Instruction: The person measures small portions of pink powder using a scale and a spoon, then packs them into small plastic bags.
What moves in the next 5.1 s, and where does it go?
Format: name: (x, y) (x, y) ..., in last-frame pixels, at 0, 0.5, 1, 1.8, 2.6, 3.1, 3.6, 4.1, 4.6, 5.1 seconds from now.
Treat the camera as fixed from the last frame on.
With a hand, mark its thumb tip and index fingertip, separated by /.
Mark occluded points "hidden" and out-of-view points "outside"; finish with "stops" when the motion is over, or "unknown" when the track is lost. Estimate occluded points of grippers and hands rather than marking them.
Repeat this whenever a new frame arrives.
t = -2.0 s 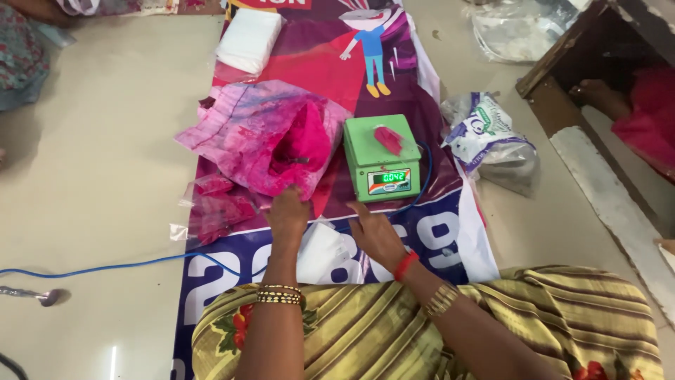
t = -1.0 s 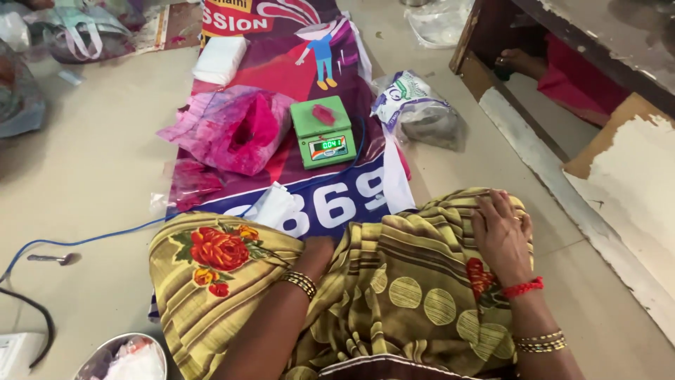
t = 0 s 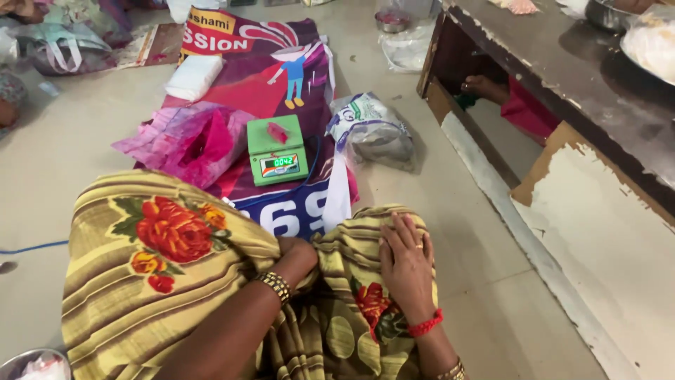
metal spoon: hidden hidden hidden (180, 134) (297, 159) (302, 148) (294, 142) (297, 147) (299, 150) (301, 151)
left hand: (310, 257)/(308, 254) (295, 268)/(295, 269) (235, 186)/(229, 196) (205, 185)/(205, 190) (222, 192)/(219, 197) (278, 181)/(277, 186) (285, 167)/(281, 150) (287, 163)/(282, 150) stops
right hand: (384, 243)/(385, 226) (365, 235)/(370, 218) (231, 170)/(233, 164) (195, 140)/(192, 135) (322, 167)/(326, 165) (322, 157)/(323, 152) (311, 152)/(313, 146) (313, 155)/(315, 151) (316, 158)/(317, 155) (322, 160)/(323, 159)

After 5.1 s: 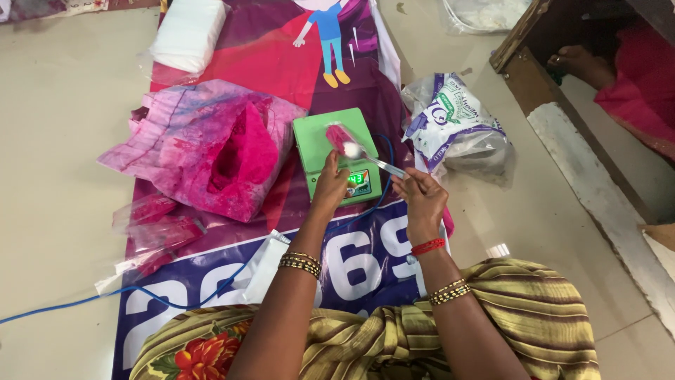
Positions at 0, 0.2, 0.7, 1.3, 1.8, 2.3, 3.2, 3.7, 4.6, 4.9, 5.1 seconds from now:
left hand: (347, 170)/(334, 149) (347, 169)/(332, 147) (347, 168)/(332, 146) (342, 169)/(328, 145) (342, 169)/(330, 144) (342, 169)/(328, 144) (319, 173)/(312, 148) (303, 200)/(300, 181) (307, 211)/(300, 192) stops
right hand: (407, 175)/(405, 171) (407, 175)/(405, 171) (402, 175)/(401, 170) (407, 178)/(405, 174) (401, 178)/(399, 173) (403, 178)/(402, 174) (412, 182)/(410, 178) (411, 182)/(409, 178) (410, 181)/(409, 177) (414, 184)/(413, 180) (416, 185)/(415, 182)

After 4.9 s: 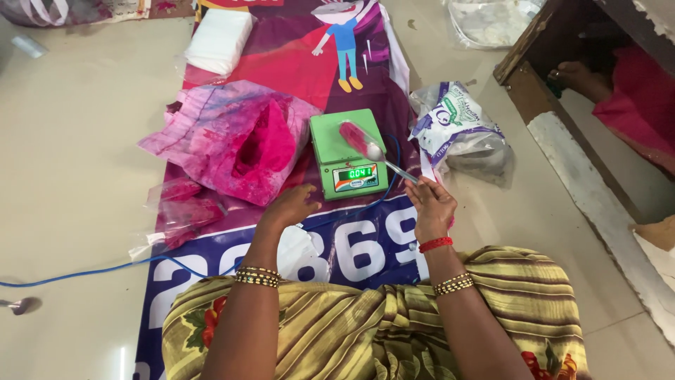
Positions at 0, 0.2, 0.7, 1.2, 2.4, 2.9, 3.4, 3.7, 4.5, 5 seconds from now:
metal spoon: (391, 166) (393, 166) (396, 165) (384, 157) (380, 154) (384, 159) (389, 165) (392, 172) (363, 184) (269, 154)
left hand: (319, 207)/(312, 189) (318, 207)/(311, 188) (317, 211)/(311, 192) (323, 212)/(316, 193) (324, 211)/(317, 193) (324, 211)/(317, 193) (325, 213)/(318, 194) (323, 214)/(318, 196) (261, 183)/(255, 176) (221, 175)/(217, 170)
right hand: (421, 182)/(420, 178) (423, 183)/(422, 181) (426, 183)/(425, 180) (410, 171)/(409, 168) (407, 169)/(406, 166) (412, 175)/(412, 173) (417, 184)/(417, 180) (422, 192)/(422, 189) (405, 203)/(403, 200) (296, 158)/(288, 155)

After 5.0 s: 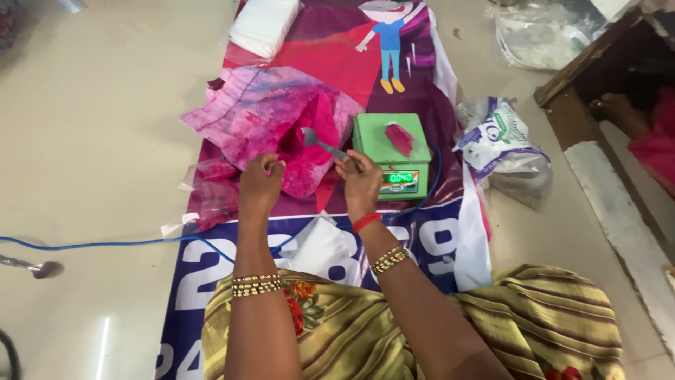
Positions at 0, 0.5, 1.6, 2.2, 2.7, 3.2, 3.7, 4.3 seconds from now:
metal spoon: (328, 148) (307, 146) (319, 154) stops
small plastic bag of pink powder: (399, 138) (399, 138) (399, 138) (399, 138) (403, 140) (385, 165) (271, 203) (242, 227)
left hand: (281, 162)/(274, 157) (285, 161)/(280, 157) (320, 200)/(311, 184) (324, 198)/(314, 180) (325, 198)/(318, 180) (304, 187)/(295, 169) (193, 181)/(194, 177) (202, 175)/(200, 171)
right hand: (355, 156)/(345, 151) (317, 151)/(317, 144) (430, 249)/(420, 235) (435, 161)/(438, 133) (425, 137)/(421, 132) (390, 135)/(388, 138) (272, 183)/(274, 192) (276, 202)/(273, 200)

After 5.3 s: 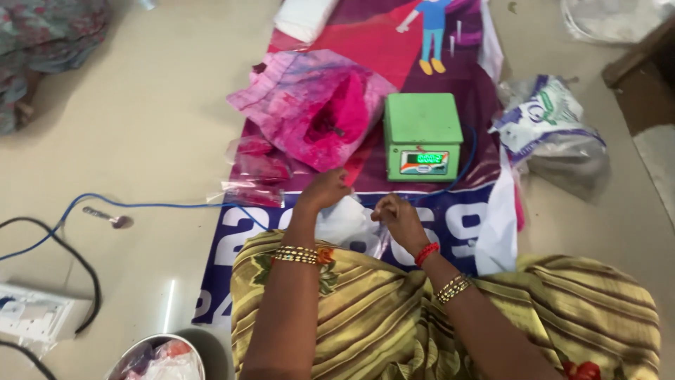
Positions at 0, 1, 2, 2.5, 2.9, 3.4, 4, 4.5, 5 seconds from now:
small empty clear plastic bag: (379, 234) (412, 204) (421, 203) (419, 203) (421, 195) (422, 199) (425, 207) (419, 217) (425, 222)
left hand: (349, 185)/(344, 173) (402, 219)/(402, 206) (410, 196)/(411, 190) (415, 191)/(414, 188) (422, 194)/(422, 187) (418, 216)/(421, 176) (433, 230)/(432, 195) (431, 241)/(434, 196) (425, 251)/(443, 187)
right hand: (381, 209)/(380, 209) (424, 210)/(421, 199) (435, 196)/(431, 190) (417, 212)/(418, 202) (429, 196)/(427, 195) (422, 210)/(420, 187) (436, 231)/(430, 212) (434, 234)/(420, 229) (424, 245)/(416, 241)

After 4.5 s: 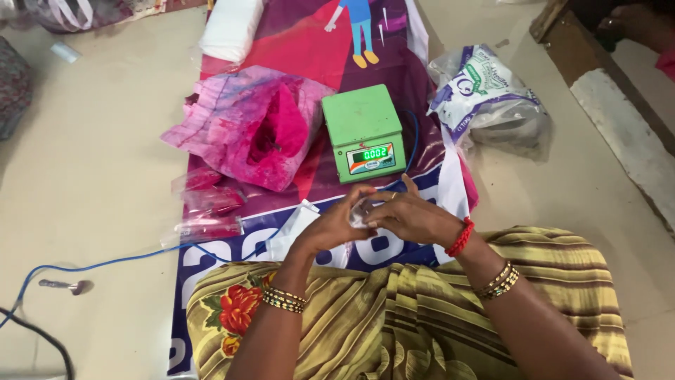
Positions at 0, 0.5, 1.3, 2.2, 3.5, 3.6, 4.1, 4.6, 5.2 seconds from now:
metal spoon: (274, 147) (274, 147) (274, 147) (256, 146) (259, 108) (257, 117) (238, 142) (249, 124) (281, 140)
small empty clear plastic bag: (361, 213) (366, 217) (350, 203) (219, 149) (227, 150) (227, 146) (224, 149) (230, 148) (234, 149)
left hand: (375, 234)/(373, 190) (371, 245)/(374, 180) (355, 235)/(353, 170) (239, 159)/(208, 138) (242, 161)/(217, 142) (242, 161)/(216, 142) (239, 161)/(215, 142) (244, 163)/(219, 143) (247, 163)/(221, 144)
right hand: (376, 227)/(363, 224) (369, 240)/(363, 237) (373, 225)/(352, 226) (261, 146)/(259, 140) (271, 111)/(265, 101) (272, 117)/(263, 107) (258, 136)/(244, 133) (261, 117)/(258, 114) (295, 129)/(295, 127)

